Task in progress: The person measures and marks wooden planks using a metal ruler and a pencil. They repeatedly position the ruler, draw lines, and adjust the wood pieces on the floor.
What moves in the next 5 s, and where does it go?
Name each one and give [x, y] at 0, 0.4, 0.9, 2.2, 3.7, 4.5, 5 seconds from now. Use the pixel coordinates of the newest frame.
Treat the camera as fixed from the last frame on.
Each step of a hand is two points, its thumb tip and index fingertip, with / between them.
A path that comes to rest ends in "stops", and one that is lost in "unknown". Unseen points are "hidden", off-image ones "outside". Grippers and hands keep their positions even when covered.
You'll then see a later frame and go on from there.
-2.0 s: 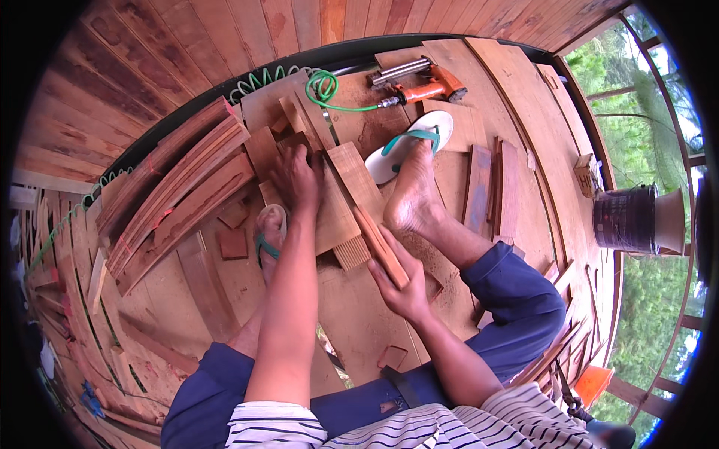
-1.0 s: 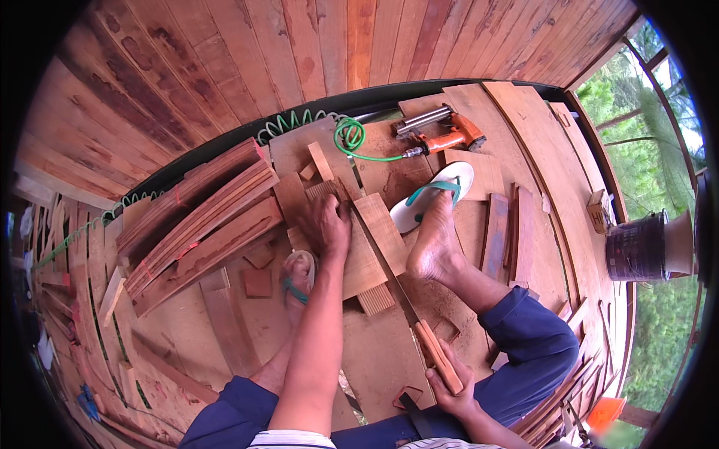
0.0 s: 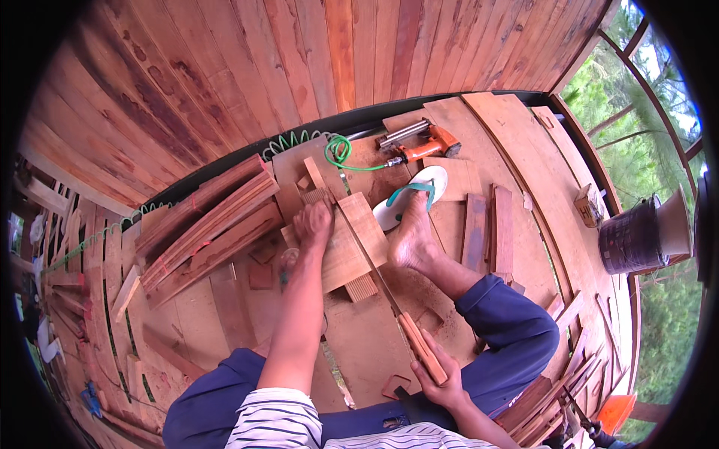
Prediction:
hand saw with wooden handle: [407, 321] [414, 327] [401, 307] [381, 259] [429, 352] [428, 349] [410, 321]
right hand: [410, 357]/[421, 322] [418, 372]/[428, 338] [407, 352]/[417, 316] [390, 303]/[400, 267] [434, 383]/[441, 350] [435, 387]/[441, 351] [421, 366]/[429, 329]

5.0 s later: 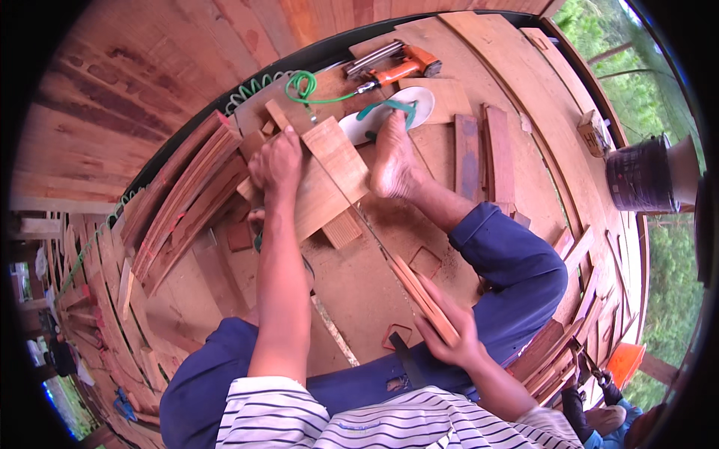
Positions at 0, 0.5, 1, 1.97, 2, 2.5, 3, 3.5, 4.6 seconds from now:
hand saw with wooden handle: [400, 267] [356, 195] [352, 193] [420, 299] [431, 313] [426, 296] [395, 259] [352, 196] [440, 318]
right hand: [418, 319]/[422, 275] [373, 248]/[376, 203] [376, 259]/[378, 212] [428, 334]/[432, 291] [445, 355]/[450, 314] [438, 340]/[441, 299] [414, 310]/[419, 266] [366, 255]/[370, 204] [458, 360]/[462, 320]

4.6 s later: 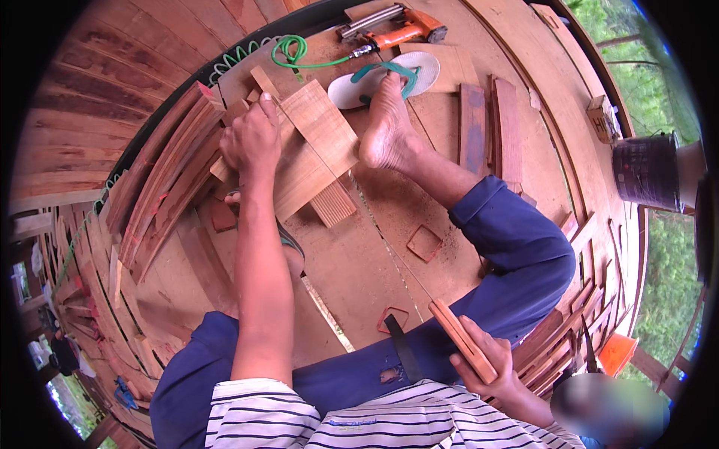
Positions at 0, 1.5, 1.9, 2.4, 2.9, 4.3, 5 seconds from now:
hand saw with wooden handle: [439, 309] [365, 223] [356, 196] [366, 225] [409, 277] [431, 292] [380, 237]
left hand: [262, 94]/[256, 117] [273, 88]/[253, 120] [287, 83]/[265, 112] [270, 89]/[252, 117] [268, 90]/[252, 119] [292, 91]/[271, 113] [300, 96]/[268, 112]
right hand: [457, 354]/[463, 314] [386, 290]/[382, 238] [373, 260]/[376, 208] [385, 291]/[388, 237] [429, 333]/[434, 284] [442, 338]/[448, 297] [400, 295]/[403, 247]

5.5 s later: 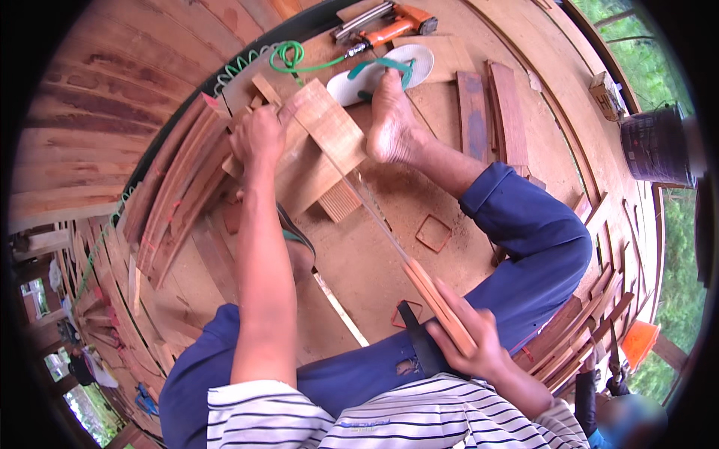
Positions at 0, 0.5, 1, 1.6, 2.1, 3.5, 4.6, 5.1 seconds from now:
hand saw with wooden handle: [415, 271] [414, 235] [381, 213] [384, 210] [384, 210] [410, 257] [387, 210] [419, 252]
wide light wooden board: [307, 147] [349, 155] [318, 138] [329, 137] [332, 137] [307, 145] [319, 136] [322, 141]
left hand: [308, 101]/[275, 119] [361, 105]/[322, 120] [317, 97]/[287, 111] [331, 95]/[301, 109] [335, 95]/[305, 108] [310, 95]/[274, 111] [325, 97]/[283, 107] [334, 104]/[292, 108]
right hand: [428, 320]/[436, 270] [426, 299]/[439, 246] [394, 271]/[402, 222] [391, 262]/[402, 217] [391, 264]/[404, 220] [427, 320]/[432, 270] [404, 268]/[409, 218] [432, 315]/[441, 265]

